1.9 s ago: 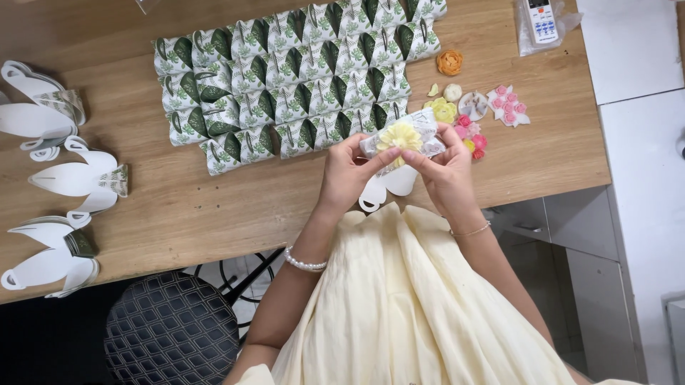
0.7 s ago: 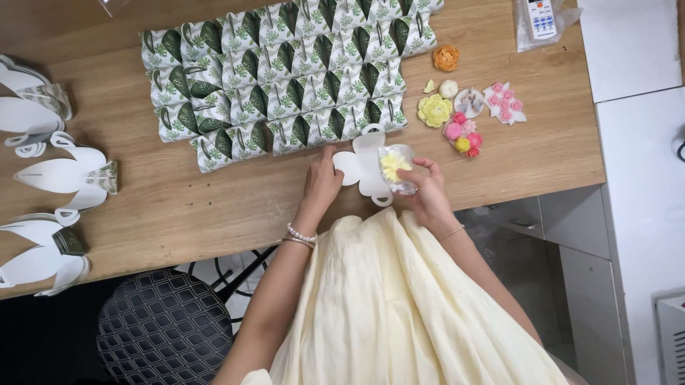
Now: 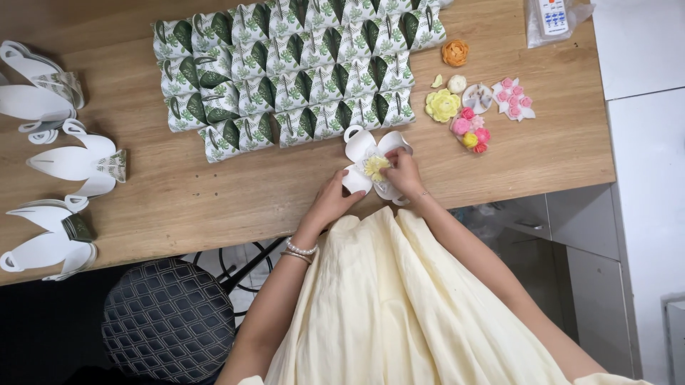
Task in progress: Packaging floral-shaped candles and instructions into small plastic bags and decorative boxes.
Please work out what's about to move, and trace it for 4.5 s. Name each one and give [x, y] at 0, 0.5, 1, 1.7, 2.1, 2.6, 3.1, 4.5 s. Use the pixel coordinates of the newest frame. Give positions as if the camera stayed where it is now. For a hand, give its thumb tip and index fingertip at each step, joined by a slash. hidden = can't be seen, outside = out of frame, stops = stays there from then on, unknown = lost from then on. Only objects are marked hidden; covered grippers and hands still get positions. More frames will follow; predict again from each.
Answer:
yellow flower candle in plastic bag: [376, 168] [378, 166] [379, 172] [389, 174] hidden hidden hidden hidden
green leaf-print folding gift box: [370, 166] [377, 165] [382, 164] [389, 165] [389, 164] [387, 159] [388, 157] [391, 168]
left hand: [363, 193]/[346, 173] [371, 169]/[362, 143] [371, 168]/[372, 148] [375, 168]/[377, 147] [373, 170]/[376, 148] [373, 171]/[374, 149] [390, 181]/[363, 144] [390, 169]/[389, 161]
right hand: [382, 169]/[388, 156] [382, 169]/[388, 157] [386, 169]/[395, 159] [419, 170]/[428, 168] [397, 173]/[411, 164] [390, 161]/[396, 159] [403, 158]/[406, 149] [399, 168]/[402, 153]

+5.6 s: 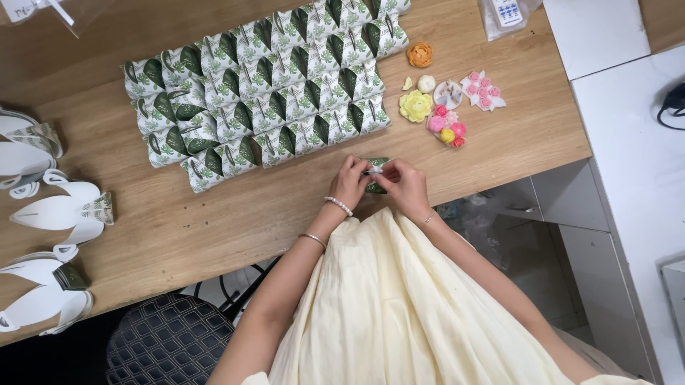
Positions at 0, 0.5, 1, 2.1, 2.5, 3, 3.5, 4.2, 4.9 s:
green leaf-print folding gift box: [376, 175] [370, 175] [363, 178] [220, 221] [214, 225] [224, 222] [216, 223] [146, 195] [156, 180]
left hand: [371, 176]/[369, 169] [370, 180]/[367, 160] [359, 197]/[350, 171] [237, 233]/[212, 221] [214, 239]/[202, 225] [218, 224]/[210, 220] [199, 227]/[180, 211] [154, 214]/[127, 180] [171, 201]/[116, 181]
right hand: [380, 175]/[386, 169] [375, 178]/[376, 171] [365, 175]/[369, 167] [227, 223]/[225, 214] [218, 228]/[222, 223] [221, 232]/[223, 223] [214, 224]/[218, 218] [224, 209]/[218, 204] [297, 205]/[294, 198]

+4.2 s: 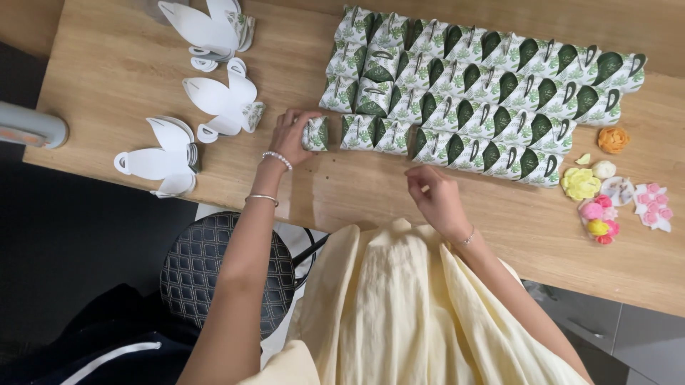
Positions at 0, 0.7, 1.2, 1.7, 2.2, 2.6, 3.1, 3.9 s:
green leaf-print folding gift box: [315, 134] [329, 125] [328, 138] stops
unfolded white petal-shaped box: [223, 99] [223, 99] [223, 99] [223, 99] [223, 99] [217, 100] [202, 86] [480, 206]
left hand: [316, 154]/[319, 114] [330, 149]/[308, 110] [391, 208]/[389, 187] [462, 194]/[457, 177] [242, 144]/[219, 130] [239, 118]/[231, 117] [237, 127]/[223, 139] [478, 251]/[479, 249]
right hand: [410, 183]/[407, 175] [470, 211]/[470, 204] [478, 220]/[476, 210] [526, 199]/[525, 188] [431, 255]/[425, 245] [429, 243]/[424, 234] [428, 233]/[423, 224] [515, 210]/[513, 201]

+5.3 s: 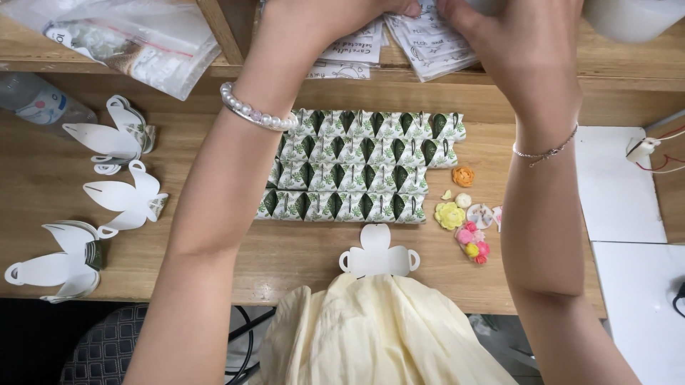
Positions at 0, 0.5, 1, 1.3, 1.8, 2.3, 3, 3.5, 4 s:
clear plastic bag with printed instructions: [433, 37] [444, 38] [458, 38] [443, 159] [393, 228] [400, 226] [402, 230] [402, 226] [416, 221]

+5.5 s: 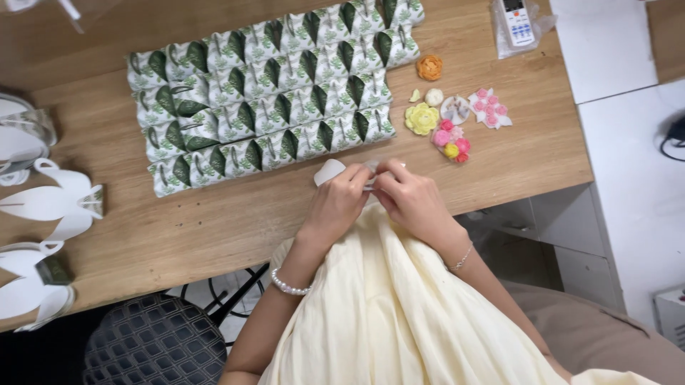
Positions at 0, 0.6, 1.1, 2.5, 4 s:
clear plastic bag with printed instructions: [369, 180] [394, 200] [441, 192] [427, 164] [426, 169]
pink and yellow bouquet candle: [451, 141] [451, 141] [451, 141] [461, 157] [461, 166]
left hand: [369, 191]/[369, 178] [393, 229]/[378, 150] [427, 222]/[453, 157] [423, 201]/[414, 129] [421, 203]/[419, 129]
right hand: [377, 195]/[379, 188] [404, 219]/[397, 202] [469, 212]/[466, 205] [458, 171]/[473, 150] [468, 186]/[466, 151]

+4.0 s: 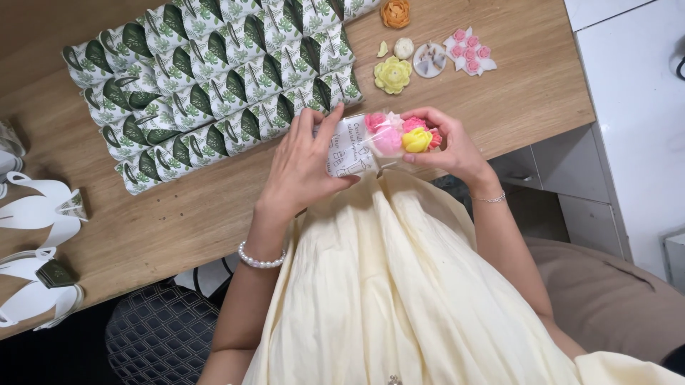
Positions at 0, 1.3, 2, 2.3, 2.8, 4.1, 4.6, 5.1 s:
clear plastic bag with printed instructions: [353, 147] [353, 162] [344, 172] [344, 178] [352, 182] [334, 118] [362, 90] [386, 84]
pink and yellow bouquet candle: [402, 135] [408, 139] [407, 143] [404, 149] [413, 160] [371, 140] [398, 117] [420, 111]
left hand: [354, 184]/[339, 103] [347, 132]/[345, 129] [346, 137]/[350, 125] [350, 142]/[356, 129] [369, 158]/[370, 138] [343, 119]/[351, 104] [373, 126]/[394, 112] [407, 145]/[383, 90]
right hand: [405, 159]/[402, 119] [413, 170]/[409, 115] [409, 177]/[406, 111] [409, 183]/[401, 121] [417, 189]/[405, 129] [376, 186]/[388, 118] [394, 164]/[430, 108] [408, 154]/[453, 108]

